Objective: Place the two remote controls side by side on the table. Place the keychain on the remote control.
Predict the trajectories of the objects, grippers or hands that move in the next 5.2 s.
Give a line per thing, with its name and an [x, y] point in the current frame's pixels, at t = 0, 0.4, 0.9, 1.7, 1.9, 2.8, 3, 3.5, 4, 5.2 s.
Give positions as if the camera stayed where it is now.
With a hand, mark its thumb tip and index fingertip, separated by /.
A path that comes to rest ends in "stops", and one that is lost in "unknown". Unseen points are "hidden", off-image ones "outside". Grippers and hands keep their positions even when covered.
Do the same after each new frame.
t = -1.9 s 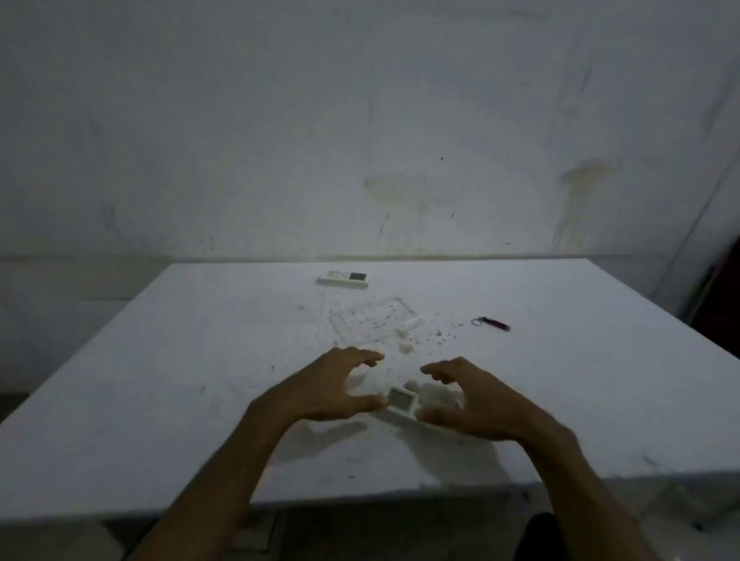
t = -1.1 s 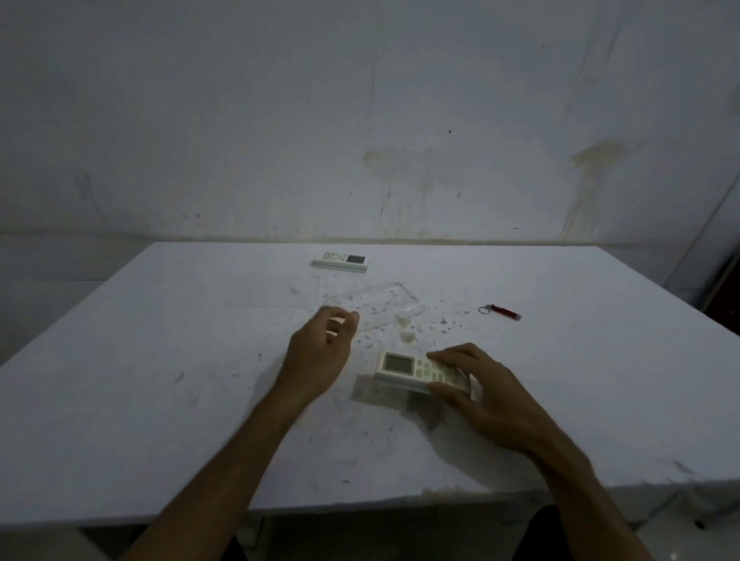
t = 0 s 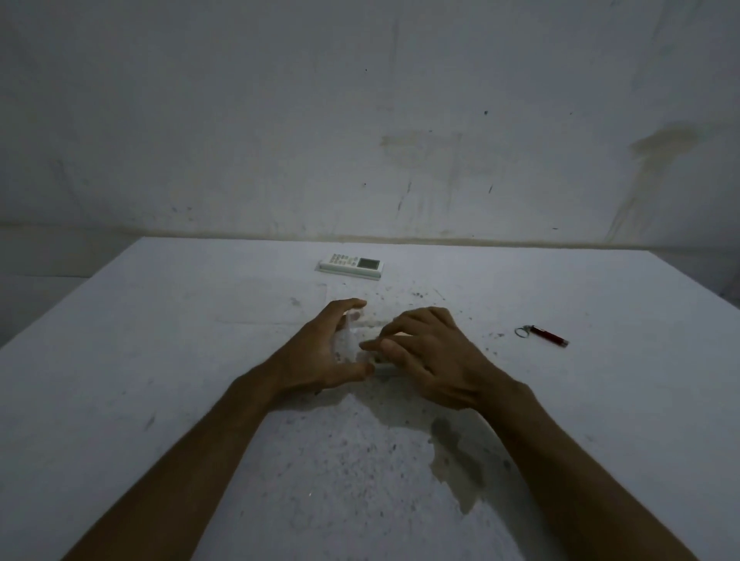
white remote control: [350, 265] [350, 265] [358, 264] [421, 249] [418, 250] [399, 315] [401, 321] [411, 329] stops
transparent plastic box: [390, 349] [401, 348] [404, 345] [404, 345] [404, 345] [395, 349] [398, 348] [409, 348] [402, 347] [402, 347]
left hand: [376, 367]/[367, 302] [378, 366]/[367, 298] [376, 271]/[370, 242] [407, 213]/[392, 238] [397, 213]/[392, 239] [395, 365]/[376, 302] [392, 367]/[374, 304] [393, 364]/[376, 322] [366, 345]/[371, 336] [405, 351]/[386, 302]
right hand: [391, 341]/[368, 345] [415, 307]/[390, 316] [471, 288]/[459, 276] [434, 261]/[452, 222] [415, 277]/[439, 224] [405, 324]/[395, 298] [411, 331]/[396, 303] [424, 308]/[412, 306] [470, 299]/[449, 292] [531, 331]/[529, 327]

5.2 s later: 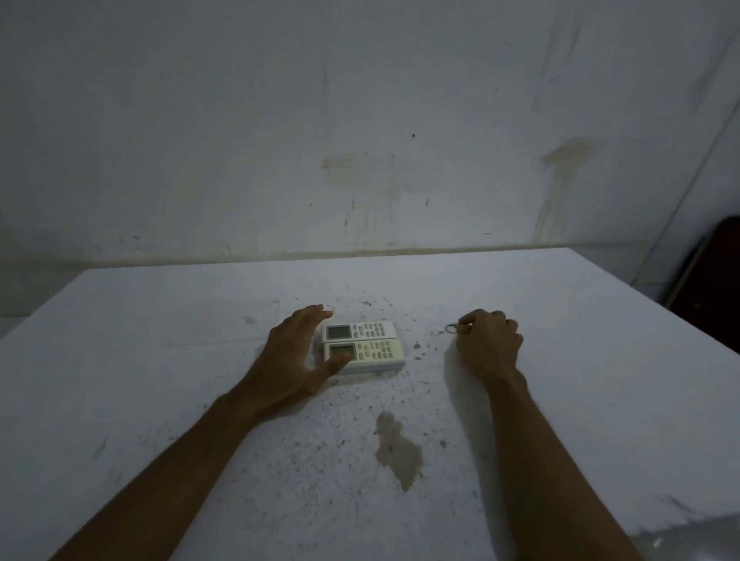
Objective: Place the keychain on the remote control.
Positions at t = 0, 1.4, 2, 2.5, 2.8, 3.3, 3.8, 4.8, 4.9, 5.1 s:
red keychain: [469, 330] [355, 311] [349, 314] [349, 317] [319, 355] [316, 347] stops
transparent plastic box: [353, 349] [353, 349] [353, 349] [353, 349] [343, 359] [334, 354] [334, 353] [353, 344] stops
left hand: [349, 353]/[333, 311] [318, 312]/[323, 307] [331, 325]/[336, 311] [327, 331]/[323, 301] [327, 384]/[309, 315] [324, 375]/[304, 313] [325, 374]/[305, 313] [261, 322]/[252, 310] [262, 334]/[255, 328] [259, 331]/[252, 331]
right hand: [466, 326]/[465, 322] [360, 299]/[350, 314] [348, 304]/[342, 291] [341, 313]/[340, 296] [307, 343]/[307, 337] [304, 345]/[303, 332] [328, 346]/[319, 350] [340, 318]/[329, 320] [340, 321]/[330, 309] [339, 318]/[332, 297]

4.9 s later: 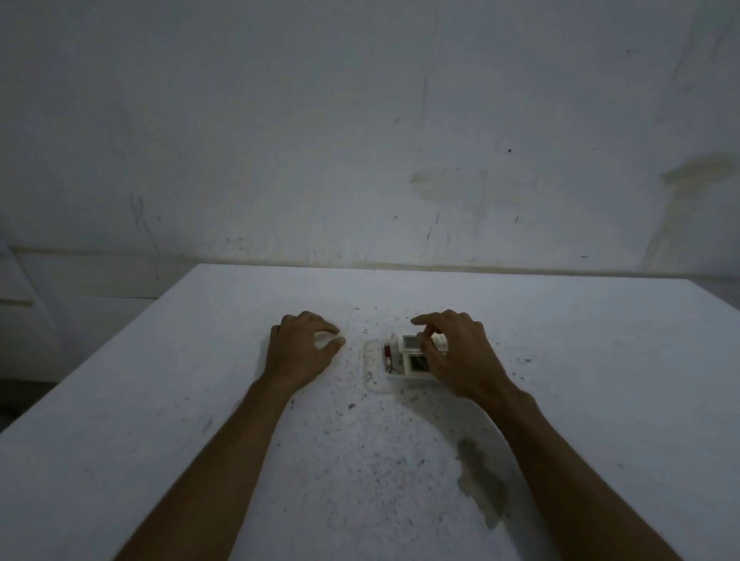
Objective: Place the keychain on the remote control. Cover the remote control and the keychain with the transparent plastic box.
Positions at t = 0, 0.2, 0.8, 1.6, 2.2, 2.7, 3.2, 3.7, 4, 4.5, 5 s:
transparent plastic lid: [309, 323] [307, 326] [388, 261] [429, 341] [438, 346] [437, 348] stops
left hand: [344, 340]/[337, 333] [341, 337]/[335, 336] [324, 253]/[343, 252] [380, 323]/[374, 316] [387, 323]/[385, 328] [384, 325]/[385, 340] [388, 312]/[386, 305] [434, 365]/[424, 319] [435, 367]/[425, 321] [437, 369]/[427, 319] [447, 371]/[428, 320]
right hand: [422, 336]/[412, 323] [423, 334]/[416, 312] [436, 294]/[440, 278] [480, 319]/[481, 317] [487, 326]/[490, 322] [485, 328]/[487, 325] [488, 331]/[489, 327] [489, 331]/[489, 322] [482, 325]/[500, 297] [459, 365]/[473, 323] [489, 361]/[488, 344]

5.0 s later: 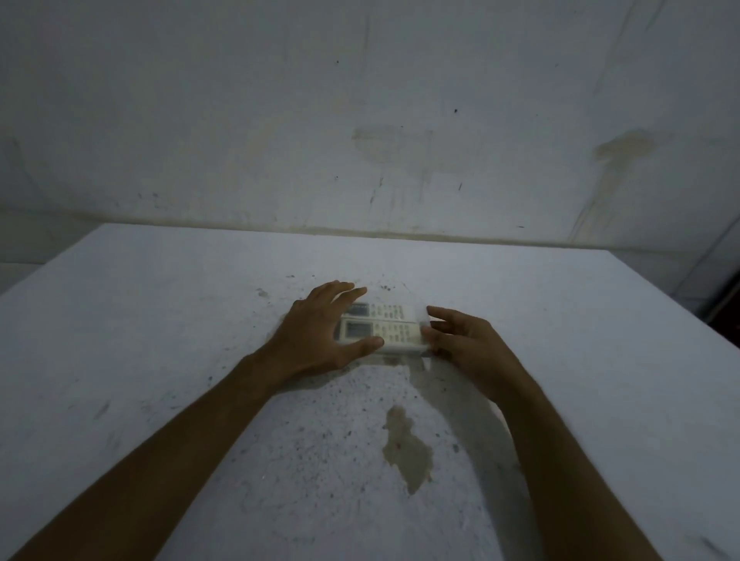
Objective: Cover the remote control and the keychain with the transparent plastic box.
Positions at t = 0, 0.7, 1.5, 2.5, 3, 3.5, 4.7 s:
cream remote control: [380, 332] [380, 332] [380, 332] [380, 332] [380, 332] [380, 332] [381, 316]
white remote control: [377, 311] [377, 311] [377, 311] [377, 311] [377, 311] [377, 311] [365, 294]
transparent plastic box: [377, 330] [377, 330] [377, 330] [377, 330] [377, 330] [369, 324] [374, 313]
transparent plastic lid: [377, 318] [373, 317] [372, 316] [364, 319] [364, 317] [369, 314] [372, 300]
left hand: [379, 340]/[363, 288] [374, 337]/[365, 288] [373, 339]/[356, 284] [321, 328]/[319, 292] [311, 310]/[320, 289] [318, 297]/[316, 288] [349, 270]/[347, 291]
right hand: [423, 329]/[424, 312] [409, 302]/[416, 311] [407, 293]/[409, 287] [406, 319]/[420, 299] [389, 315]/[418, 302] [417, 297]/[416, 306] [425, 288]/[416, 294]

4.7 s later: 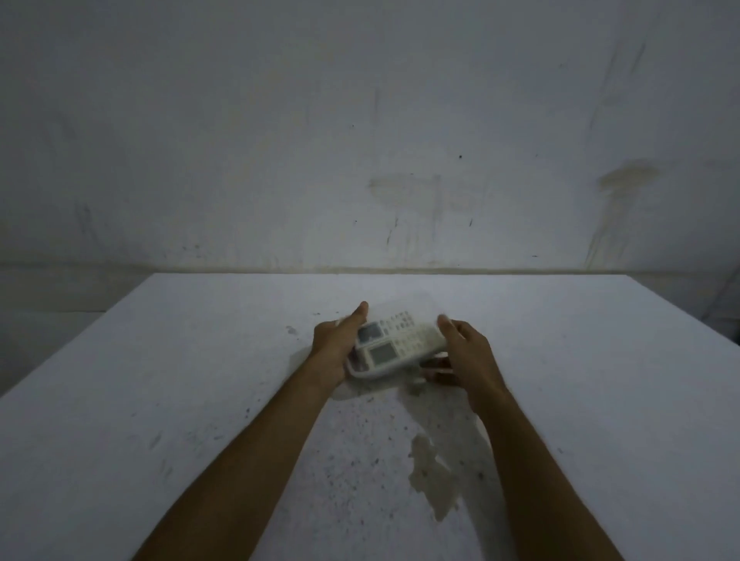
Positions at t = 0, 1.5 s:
cream remote control: [402, 348] [283, 289]
white remote control: [386, 327] [286, 273]
transparent plastic box: [395, 345] [280, 285]
transparent plastic lid: [393, 333] [279, 276]
left hand: [371, 305]/[369, 325] [239, 313]/[223, 297]
right hand: [442, 319]/[434, 326] [313, 280]/[317, 289]

